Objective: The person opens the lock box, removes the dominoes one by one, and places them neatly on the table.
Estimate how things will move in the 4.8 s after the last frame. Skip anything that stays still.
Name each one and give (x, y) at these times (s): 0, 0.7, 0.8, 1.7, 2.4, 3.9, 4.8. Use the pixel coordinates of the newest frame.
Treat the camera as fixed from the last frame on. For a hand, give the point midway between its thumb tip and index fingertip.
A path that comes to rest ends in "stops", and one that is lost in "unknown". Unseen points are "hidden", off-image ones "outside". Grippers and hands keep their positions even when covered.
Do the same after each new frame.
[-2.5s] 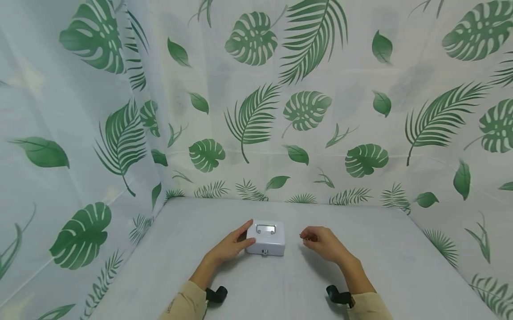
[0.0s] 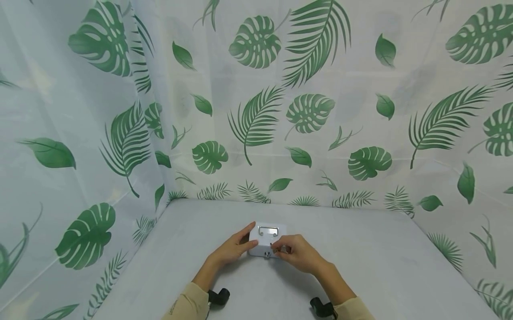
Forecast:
small silver keys on a ring: (274, 249) (272, 256) (272, 256) (270, 259) stops
right hand: (282, 251) (280, 259) (280, 260) (279, 263) stops

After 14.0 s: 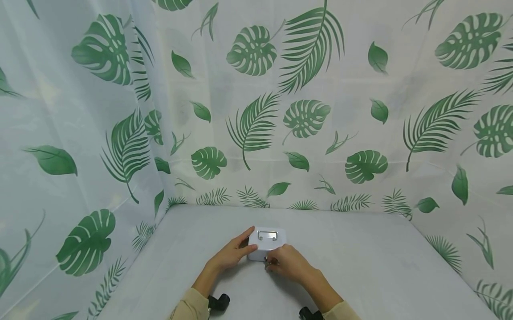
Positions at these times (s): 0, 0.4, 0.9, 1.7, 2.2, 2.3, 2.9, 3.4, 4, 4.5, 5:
right hand: (276, 266) (277, 267) (277, 268) (278, 264) (279, 245) (279, 243) (283, 237) (285, 244) (285, 248) (286, 251) (287, 253)

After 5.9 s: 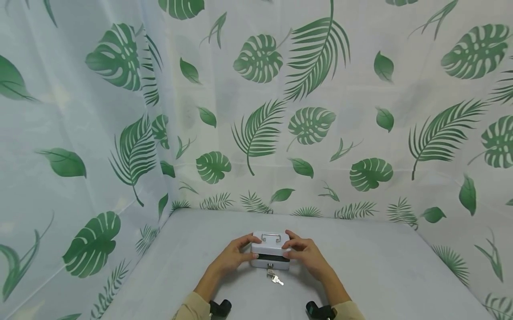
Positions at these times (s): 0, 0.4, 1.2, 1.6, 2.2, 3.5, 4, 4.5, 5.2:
left hand: (268, 249) (268, 244) (268, 239) (267, 234) (267, 228) (266, 221) (266, 217) stops
right hand: (291, 250) (291, 246) (291, 242) (292, 237) (292, 231) (294, 224) (294, 221) stops

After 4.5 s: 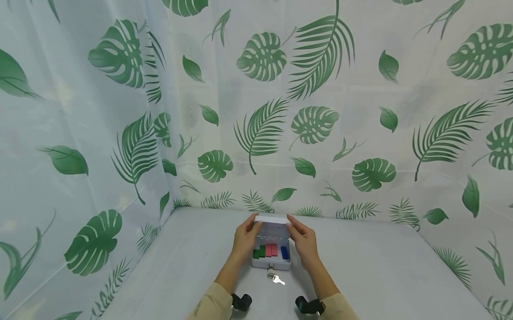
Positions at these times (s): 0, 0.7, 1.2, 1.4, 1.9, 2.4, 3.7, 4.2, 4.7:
left hand: (268, 215) (268, 214) (268, 214) (268, 214) (267, 214) (262, 218) (267, 241) stops

